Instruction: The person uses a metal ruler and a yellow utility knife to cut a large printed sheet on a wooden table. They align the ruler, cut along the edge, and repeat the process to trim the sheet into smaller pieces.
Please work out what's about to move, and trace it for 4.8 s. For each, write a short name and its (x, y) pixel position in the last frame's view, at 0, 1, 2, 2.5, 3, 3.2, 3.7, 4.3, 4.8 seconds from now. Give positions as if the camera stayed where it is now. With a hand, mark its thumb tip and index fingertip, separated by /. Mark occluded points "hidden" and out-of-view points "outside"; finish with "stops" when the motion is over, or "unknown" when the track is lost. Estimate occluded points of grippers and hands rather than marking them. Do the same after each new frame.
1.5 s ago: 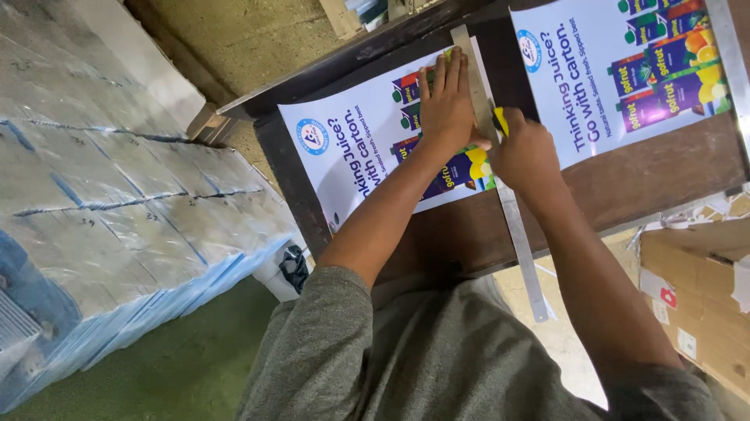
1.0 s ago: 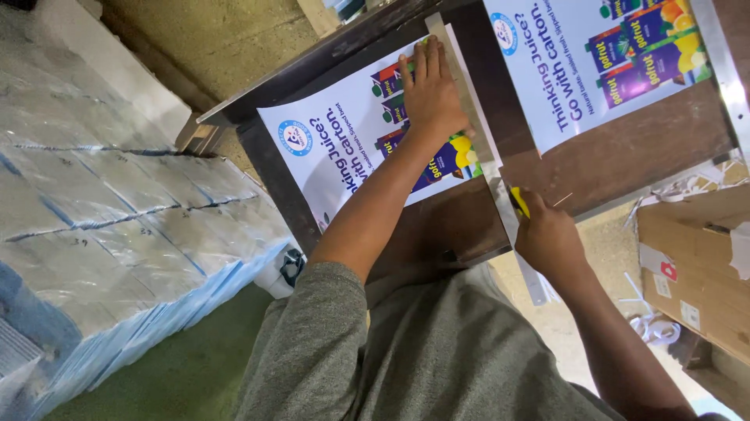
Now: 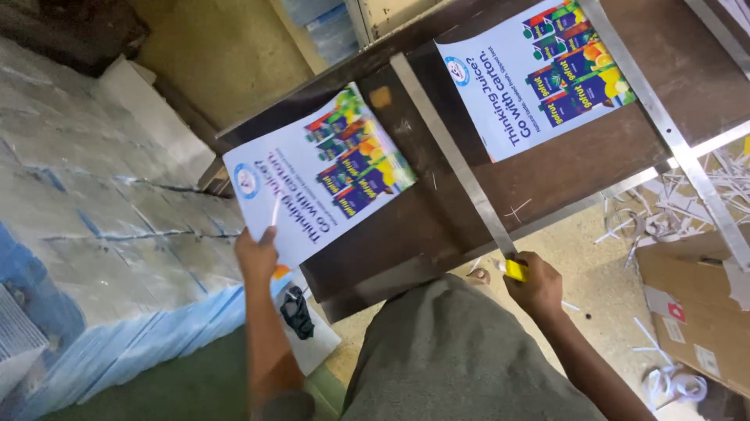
yellow utility knife: (513, 270) (678, 270) (637, 141) (651, 118) outside outside (732, 382) outside outside
shorter metal ruler: (457, 164) (696, 132) (639, 49) stops
long wide metal ruler: (668, 131) (668, 131) (640, 68) (606, 70) (614, 74) stops
juice advert poster: (319, 175) (435, 100) (459, 75) (592, 154) (708, 222) (749, 247) outside stops
left hand: (276, 229)/(270, 232) (414, 162)/(399, 153) (446, 121)/(434, 121) unknown
right hand: (508, 275)/(519, 260) (660, 268)/(690, 247) (634, 145)/(655, 118) (660, 123)/(671, 116) outside outside (721, 380)/(726, 375) outside outside

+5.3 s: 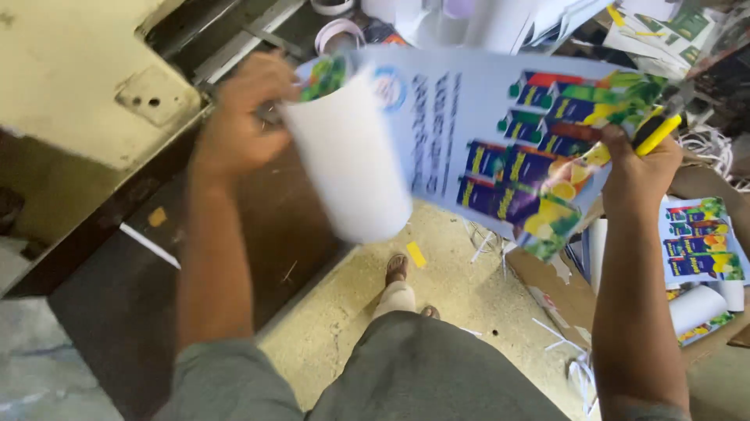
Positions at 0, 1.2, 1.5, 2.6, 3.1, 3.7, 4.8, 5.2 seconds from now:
yellow utility knife: (659, 133) (362, 124) (403, 179) (429, 241) (401, 204) (417, 157) (299, 286) (274, 294)
shorter metal ruler: (365, 130) (365, 130) (365, 130) (365, 130) (365, 130) (355, 106) (237, 214) (223, 221)
long wide metal ruler: (348, 153) (348, 153) (333, 139) (308, 151) (312, 152) (258, 164) stops
juice advert printed sheet: (457, 146) (206, 232) (197, 259) (221, 221) (216, 225) (234, 217) (203, 216) (197, 221)
left hand: (290, 124)/(302, 94) (289, 227)/(284, 195) (289, 240)/(283, 207) (338, 180)/(327, 165) (336, 181)/(320, 164) (248, 218)/(214, 199) (205, 224)/(184, 204) (204, 225)/(183, 206)
right hand: (607, 130)/(614, 138) (361, 143)/(366, 138) (397, 189)/(406, 167) (423, 251)/(431, 233) (397, 210)/(406, 198) (415, 169)/(418, 150) (290, 291)/(299, 279) (267, 297)/(272, 284)

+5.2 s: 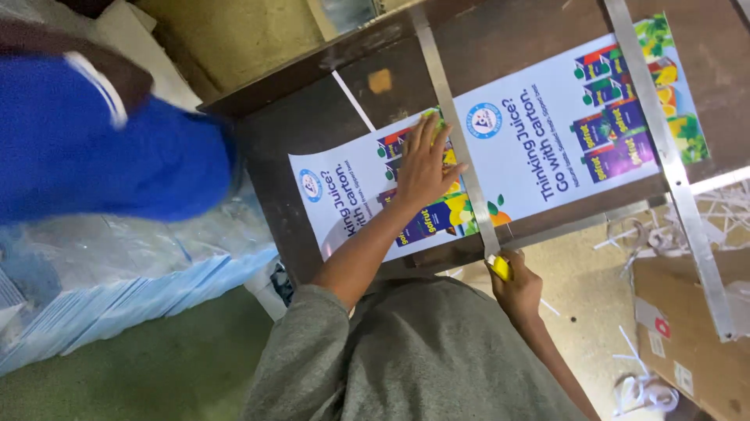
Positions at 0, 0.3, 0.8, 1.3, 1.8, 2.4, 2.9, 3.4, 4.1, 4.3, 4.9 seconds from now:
yellow utility knife: (500, 268) (504, 265) (514, 249) (514, 249) (516, 248) (514, 249) (514, 248) (514, 249) (489, 127) (472, 104) (469, 116)
shorter metal ruler: (461, 150) (457, 161) (454, 170) (454, 182) (454, 187) (454, 182) (452, 179) (453, 180) (463, 161) (471, 161) (473, 160)
left hand: (468, 163)/(450, 125) (471, 170)/(451, 123) (472, 175)/(449, 119) (472, 181)/(447, 115) (474, 180)/(449, 116) (474, 180)/(448, 116) (474, 181)/(448, 117) (472, 181)/(448, 117) (473, 188)/(447, 117) (472, 187)/(449, 117) (470, 175)/(449, 113)
right hand: (487, 264)/(501, 255) (491, 261)/(503, 258) (494, 252)/(500, 258) (497, 249)/(500, 253) (499, 247)/(501, 253) (498, 249)/(500, 252) (497, 248)/(500, 253) (499, 249)/(500, 256) (491, 143)/(492, 122) (475, 118)/(474, 91) (475, 126)/(469, 104)

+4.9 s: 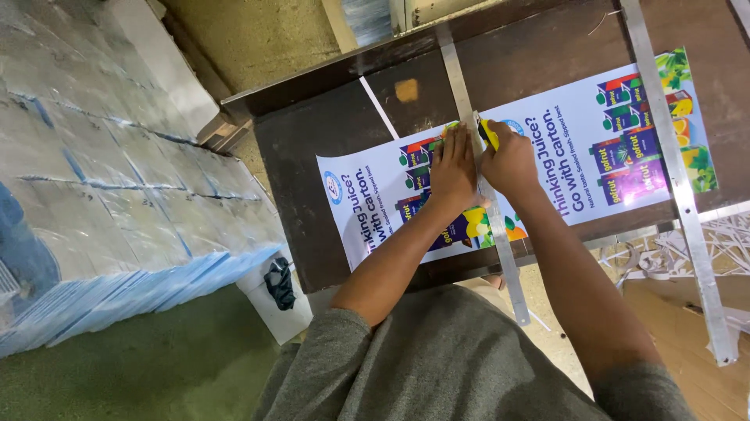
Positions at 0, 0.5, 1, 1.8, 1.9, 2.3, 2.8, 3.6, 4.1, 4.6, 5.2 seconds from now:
yellow utility knife: (489, 134) (499, 176) (524, 272) (515, 262) (516, 262) (515, 263) (515, 262) (516, 262) (516, 263) (525, 254) (486, 127)
shorter metal ruler: (483, 175) (482, 168) (483, 184) (479, 181) (478, 185) (477, 190) (480, 192) (482, 198) (484, 198) (481, 192) (482, 183)
left hand: (485, 192)/(470, 131) (480, 174)/(471, 130) (485, 205)/(466, 132) (489, 196)/(479, 143) (489, 195)/(479, 143) (484, 197)/(463, 134) (484, 194)/(464, 134) (484, 195)/(464, 132) (486, 197)/(464, 132) (483, 198)/(464, 132) (481, 203)/(464, 128)
right hand: (493, 145)/(488, 123) (504, 190)/(499, 167) (530, 286)/(521, 260) (502, 268)/(515, 263) (504, 267)/(514, 263) (504, 265)/(508, 269) (504, 264)/(511, 272) (502, 264)/(509, 269) (501, 264)/(507, 266) (515, 257)/(526, 263) (491, 146)/(489, 114)

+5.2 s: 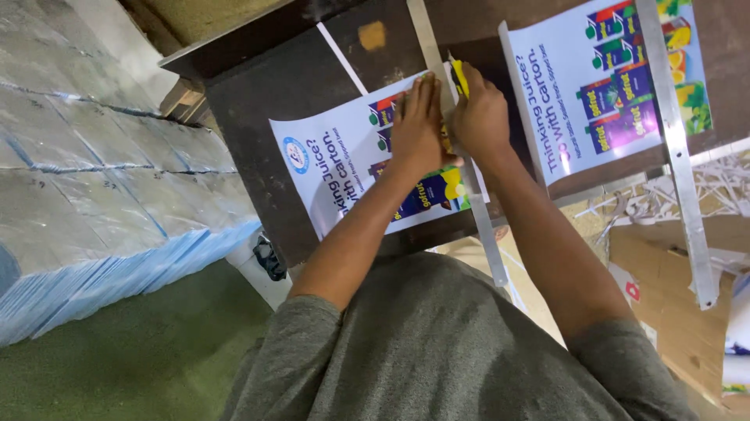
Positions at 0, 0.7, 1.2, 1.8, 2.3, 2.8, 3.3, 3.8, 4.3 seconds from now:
yellow utility knife: (461, 78) (462, 101) (495, 216) (491, 238) (545, 251) outside (714, 225) (712, 229) (738, 207)
shorter metal ruler: (459, 143) (457, 143) (454, 141) (446, 118) (499, 93) outside outside stops
long wide metal ruler: (674, 129) (674, 129) (674, 129) (674, 129) (674, 129) (674, 129) (667, 180) (675, 145) (688, 80)
juice advert printed sheet: (375, 158) (375, 158) (375, 158) (373, 170) (322, 170) (444, 116) (573, 134) (475, 152) (621, 109)
left hand: (460, 164)/(436, 82) (462, 161)/(436, 79) (461, 165)/(434, 82) (445, 162)/(409, 105) (270, 217)/(255, 222) (394, 207)/(371, 185) (530, 175)/(493, 168) (449, 194)/(416, 188) (677, 159)/(649, 142)
right hand: (467, 100)/(464, 63) (465, 118)/(463, 90) (502, 235)/(494, 201) (487, 251)/(503, 236) (533, 257)/(546, 238) outside (687, 235)/(728, 228) (701, 240)/(730, 233) (732, 215)/outside

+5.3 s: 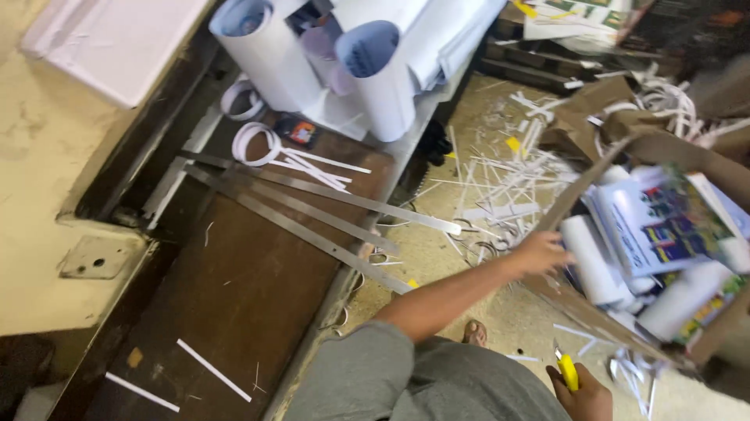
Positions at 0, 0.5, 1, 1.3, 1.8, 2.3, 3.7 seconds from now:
yellow utility knife: (567, 371) (435, 98) (413, 92) (346, 210) (311, 308) (259, 250) (345, 247)
long wide metal ruler: (322, 243) (322, 243) (322, 243) (322, 243) (322, 243) (322, 243) (312, 213)
rolled printed sheet: (377, 80) (370, 67) (315, 106) (288, 249) (259, 352) (238, 294) (199, 324)
left hand: (570, 258)/(567, 248) (372, 99)/(362, 64) (269, 136)/(253, 132) (185, 288)/(179, 282) (131, 420)/(126, 417) (213, 345)/(199, 321) (258, 343)/(238, 293)
right hand: (549, 371)/(569, 386) (403, 121)/(429, 99) (389, 114)/(397, 84) (336, 253)/(337, 205) (299, 344)/(299, 305) (262, 266)/(268, 246) (345, 262)/(350, 243)

